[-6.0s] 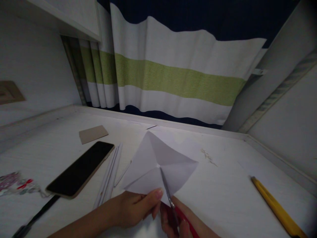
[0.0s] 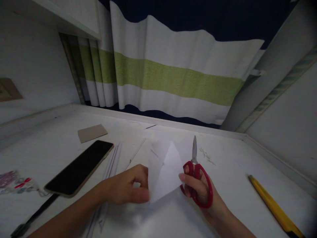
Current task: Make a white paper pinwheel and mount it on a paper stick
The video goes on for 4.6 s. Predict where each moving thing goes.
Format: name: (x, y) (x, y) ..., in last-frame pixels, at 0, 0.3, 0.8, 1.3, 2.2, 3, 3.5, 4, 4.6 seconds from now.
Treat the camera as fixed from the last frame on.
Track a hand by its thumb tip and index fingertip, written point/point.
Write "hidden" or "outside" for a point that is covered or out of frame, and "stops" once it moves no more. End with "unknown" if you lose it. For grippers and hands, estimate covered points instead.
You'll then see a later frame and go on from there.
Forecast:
creased white paper square: (163, 165) (167, 161) (168, 159) (149, 145) (145, 143) stops
red-handled scissors: (194, 165) (199, 166) (194, 173) (187, 184) (171, 199) stops
right hand: (180, 173)/(186, 174) (183, 171)/(190, 173) (173, 183)/(182, 188) (184, 188)/(175, 197) (168, 208)/(171, 216) (168, 205)/(171, 216) (169, 206)/(171, 215) stops

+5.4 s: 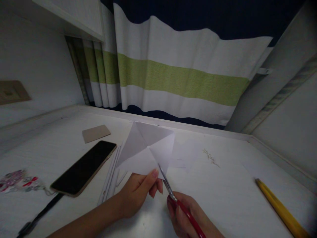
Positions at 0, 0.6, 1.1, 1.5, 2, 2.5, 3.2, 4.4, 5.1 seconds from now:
creased white paper square: (148, 147) (154, 154) (154, 155) (154, 155) (154, 155) (160, 159) (159, 161) stops
left hand: (157, 170)/(156, 196) (161, 178)/(158, 206) (161, 178)/(156, 206) (161, 177)/(157, 206) (161, 177)/(159, 206) (165, 185)/(161, 215) (165, 186)/(157, 214) stops
right hand: (176, 207)/(172, 215) (176, 210)/(165, 213) (175, 212)/(166, 215) (174, 212)/(172, 217) (174, 208)/(164, 212) (178, 206)/(162, 215) (171, 209)/(160, 218) (173, 209)/(160, 217) (171, 208)/(164, 220)

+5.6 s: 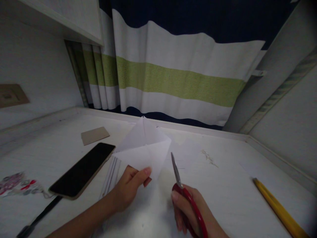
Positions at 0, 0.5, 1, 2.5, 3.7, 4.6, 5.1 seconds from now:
creased white paper square: (146, 146) (157, 170) (170, 156) (144, 142) (148, 148) stops
red-handled scissors: (181, 188) (191, 168) (201, 168) (177, 194) (173, 200) stops
left hand: (150, 169)/(143, 187) (145, 185)/(151, 182) (169, 200)/(153, 206) (151, 162)/(155, 180) (155, 169)/(158, 192) stops
right hand: (171, 192)/(174, 210) (178, 176)/(179, 176) (182, 174)/(189, 176) (177, 206)/(171, 208) (174, 213)/(172, 218) (171, 208)/(165, 217) (169, 206)/(171, 221)

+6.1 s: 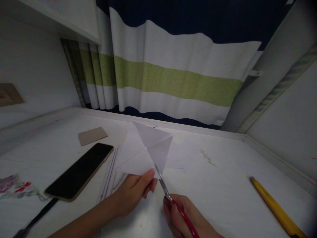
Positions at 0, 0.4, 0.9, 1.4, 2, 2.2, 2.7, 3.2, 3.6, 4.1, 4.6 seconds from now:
creased white paper square: (147, 149) (147, 149) (148, 150) (151, 153) (154, 155) (154, 155) (154, 157) stops
left hand: (155, 170)/(149, 195) (154, 170)/(147, 197) (155, 172)/(147, 199) (156, 176)/(148, 203) (159, 177)/(152, 205) (158, 178)/(152, 205) (159, 179)/(153, 206) (159, 179)/(153, 207) (160, 179)/(150, 206) stops
right hand: (169, 208)/(169, 221) (175, 213)/(168, 222) (182, 214)/(170, 221) (178, 210)/(166, 221) (176, 211)/(160, 216) (173, 213)/(162, 220) (173, 210)/(161, 216) (175, 213)/(167, 223) (174, 207)/(170, 219) (178, 216)/(166, 221) (179, 213)/(168, 226)

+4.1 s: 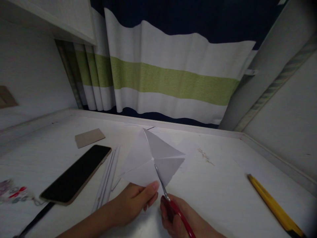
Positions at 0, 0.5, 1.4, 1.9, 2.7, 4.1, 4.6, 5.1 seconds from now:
creased white paper square: (153, 159) (152, 159) (151, 160) (151, 161) (151, 161) hidden hidden (161, 184)
red-handled scissors: (169, 201) (169, 201) (169, 201) (169, 202) (169, 202) (189, 167) stops
right hand: (175, 217)/(164, 222) (176, 214)/(167, 227) (177, 218)/(166, 223) (173, 220)/(161, 223) (171, 211)/(167, 225) (191, 164)/(193, 167) (209, 153)/(210, 149) (206, 157)/(206, 153)

